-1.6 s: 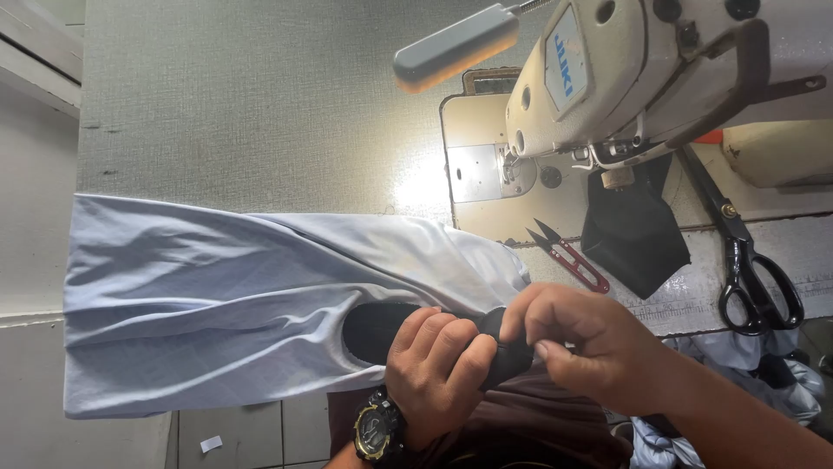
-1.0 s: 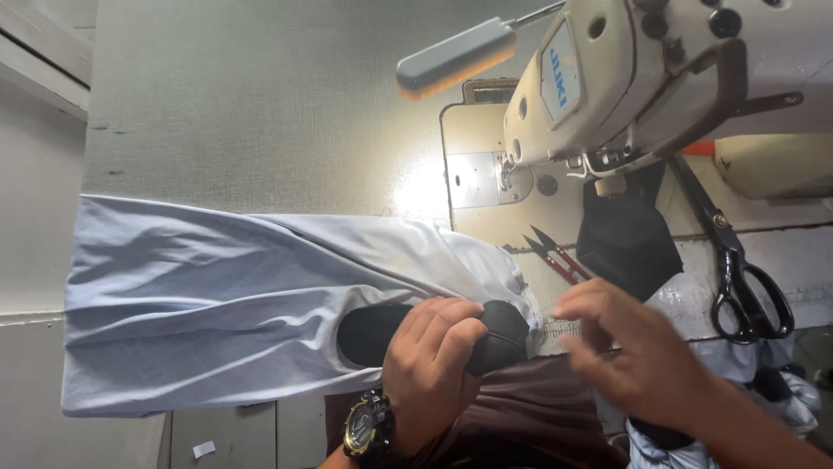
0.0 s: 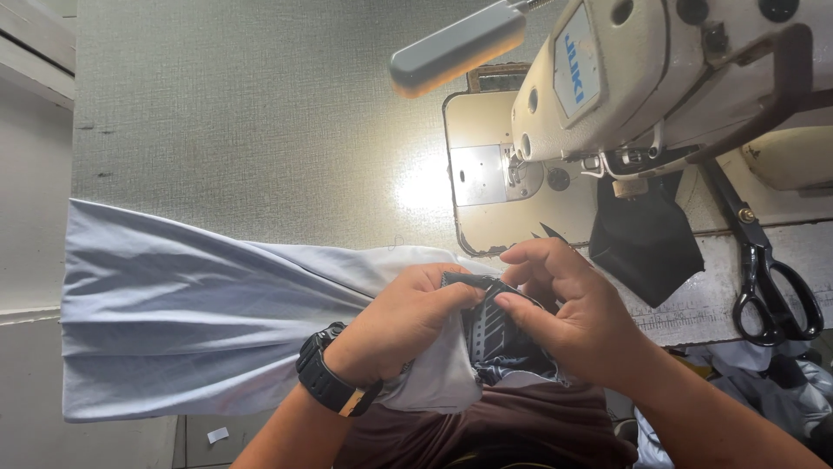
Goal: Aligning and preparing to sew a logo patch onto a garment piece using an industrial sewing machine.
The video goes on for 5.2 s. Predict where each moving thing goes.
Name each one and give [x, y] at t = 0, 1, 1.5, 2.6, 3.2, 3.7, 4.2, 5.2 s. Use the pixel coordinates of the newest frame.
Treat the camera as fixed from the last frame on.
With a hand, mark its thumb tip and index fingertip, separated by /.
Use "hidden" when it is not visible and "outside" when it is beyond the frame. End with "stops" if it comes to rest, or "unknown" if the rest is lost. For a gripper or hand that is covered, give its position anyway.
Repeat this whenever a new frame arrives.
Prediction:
red thread snips: [556, 236] [556, 236] [556, 236] [556, 236] [556, 236] [556, 236] [556, 236] [587, 267]
left hand: [486, 294]/[499, 309] [503, 301]/[507, 309] [488, 304]/[480, 317] [506, 375]/[503, 362] [498, 388]/[503, 391] [496, 380]/[497, 381] [490, 321]/[485, 320] [479, 312]/[476, 316]
right hand: [505, 303]/[504, 266] [539, 301]/[528, 283] [552, 316]/[551, 308] [566, 319]/[562, 329] [549, 358]/[537, 350] [562, 375]/[564, 378] [551, 319]/[547, 330] [614, 277]/[601, 256]

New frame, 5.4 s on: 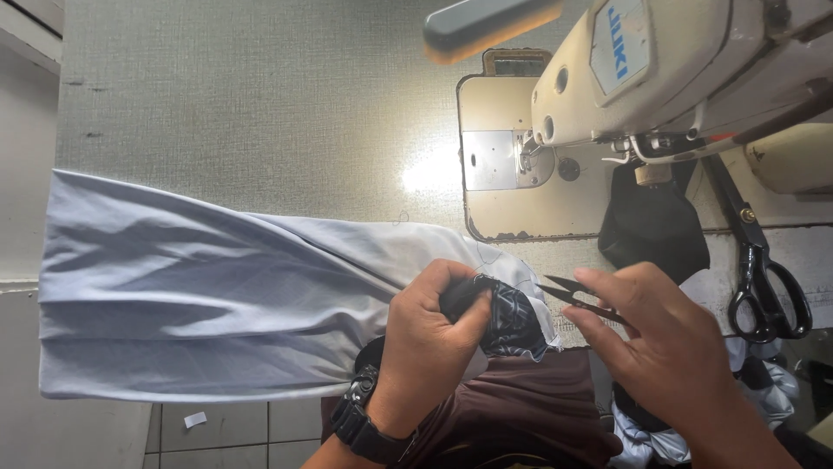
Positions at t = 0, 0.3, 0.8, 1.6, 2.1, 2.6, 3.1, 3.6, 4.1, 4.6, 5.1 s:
red thread snips: [588, 298] [561, 302] [571, 259] [552, 265] stops
left hand: [486, 295]/[485, 296] [487, 297]/[483, 297] [484, 299]/[480, 299] [487, 300]/[480, 301] [486, 301]/[479, 300] [488, 299]/[479, 300] [486, 299]/[479, 300] [501, 318]/[492, 294] [502, 318]/[483, 323] stops
right hand: [572, 315]/[581, 278] [554, 308]/[560, 279] [570, 271]/[581, 226] [521, 295]/[519, 291] [542, 303]/[539, 298] [521, 292]/[520, 297] [528, 300]/[528, 296] [516, 311]/[520, 314] [527, 315]/[526, 323] [517, 310]/[510, 299] [525, 317]/[524, 317]

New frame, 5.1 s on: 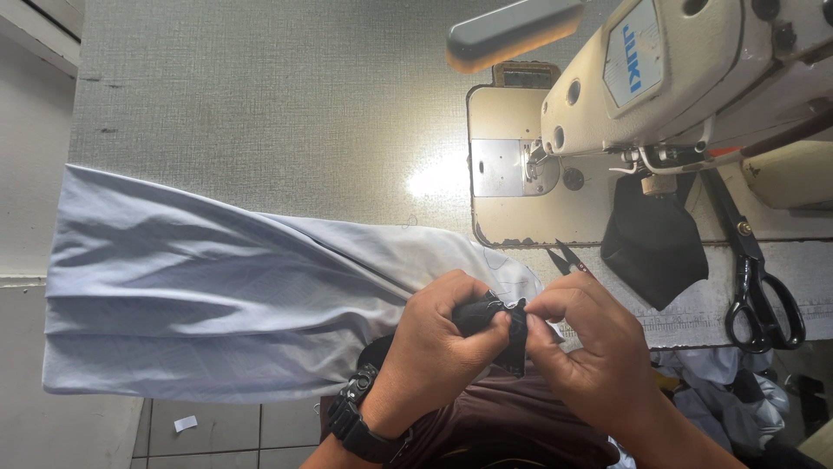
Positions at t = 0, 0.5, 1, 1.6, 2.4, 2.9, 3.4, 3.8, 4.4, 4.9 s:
left hand: [505, 316]/[485, 325] [503, 316]/[486, 325] [504, 314]/[484, 323] [487, 309]/[489, 309] [488, 312]/[489, 313] [488, 310]/[480, 316] [488, 312]/[481, 316] [494, 311]/[482, 318] [497, 314]/[482, 322] [508, 306]/[489, 296]
right hand: [532, 320]/[531, 320] [521, 310]/[523, 308] [531, 318]/[529, 312] [510, 315]/[509, 314] [506, 311]/[506, 318] [506, 308]/[505, 313] [508, 309]/[510, 318] [514, 319]/[519, 327] [539, 330]/[540, 333] [660, 327]/[643, 312]

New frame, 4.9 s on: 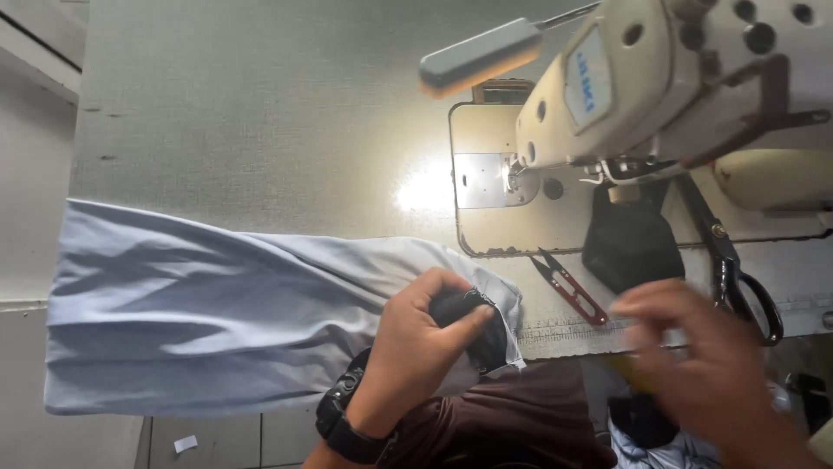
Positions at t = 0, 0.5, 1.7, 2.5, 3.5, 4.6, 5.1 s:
pale blue garment with black panel: [293, 320] [299, 323] [306, 316] [308, 318] [308, 319] [302, 320] [311, 321]
left hand: [490, 312]/[472, 303] [475, 300]/[475, 308] [474, 310]/[478, 309] [482, 334]/[480, 331] [486, 330]/[478, 329] [490, 321]/[471, 342] [479, 329]/[485, 319]
right hand: [635, 328]/[619, 314] [485, 310]/[477, 295] [507, 309]/[510, 308] [511, 327]/[500, 321] [515, 325]/[512, 324] [545, 316]/[553, 319] [514, 316]/[495, 315]

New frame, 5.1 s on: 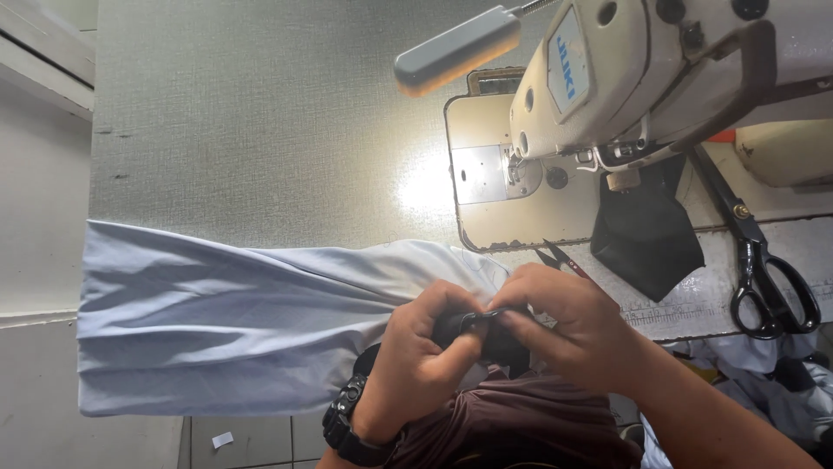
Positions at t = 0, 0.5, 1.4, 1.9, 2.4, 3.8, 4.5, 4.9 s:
pale blue garment with black panel: [306, 328] [304, 331] [298, 332] [298, 334] [296, 333] [304, 344] [303, 349] [296, 353]
left hand: [475, 330]/[480, 319] [472, 297]/[477, 306] [459, 292]/[466, 316] [461, 291]/[469, 313] [462, 291]/[471, 314] [455, 332]/[470, 330] [464, 354]/[464, 327] [462, 378]/[468, 344]
right hand: [507, 315]/[489, 315] [492, 295]/[491, 312] [475, 308]/[483, 304] [479, 294]/[481, 296] [537, 287]/[535, 294] [504, 320]/[491, 323] [541, 332]/[539, 343] [522, 365]/[533, 390]

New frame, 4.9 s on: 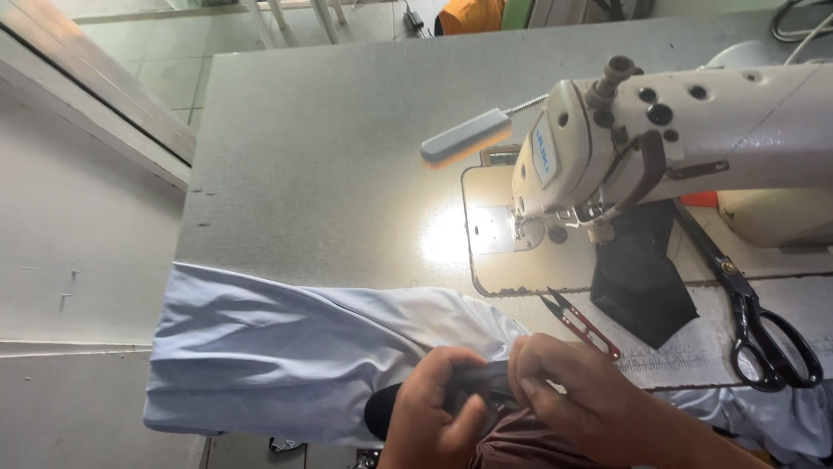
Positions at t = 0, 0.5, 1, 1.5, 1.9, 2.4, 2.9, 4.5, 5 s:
pale blue garment with black panel: [338, 362] [331, 365] [331, 364] [330, 368] [326, 364] [325, 364] [320, 377] [333, 361] [332, 361]
left hand: [475, 398]/[481, 369] [466, 403]/[477, 374] [475, 388]/[483, 381] [458, 376]/[464, 356] [461, 371]/[456, 368] [446, 376]/[448, 374] [389, 444]/[389, 429] [451, 406]/[444, 398] [459, 411]/[449, 404]
right hand: [524, 379]/[533, 402] [512, 379]/[513, 389] [507, 399]/[520, 418] [526, 367]/[522, 349] [484, 378]/[471, 364] [469, 403]/[462, 351] [479, 369]/[455, 357] [455, 400]/[437, 386] [453, 399]/[469, 432]

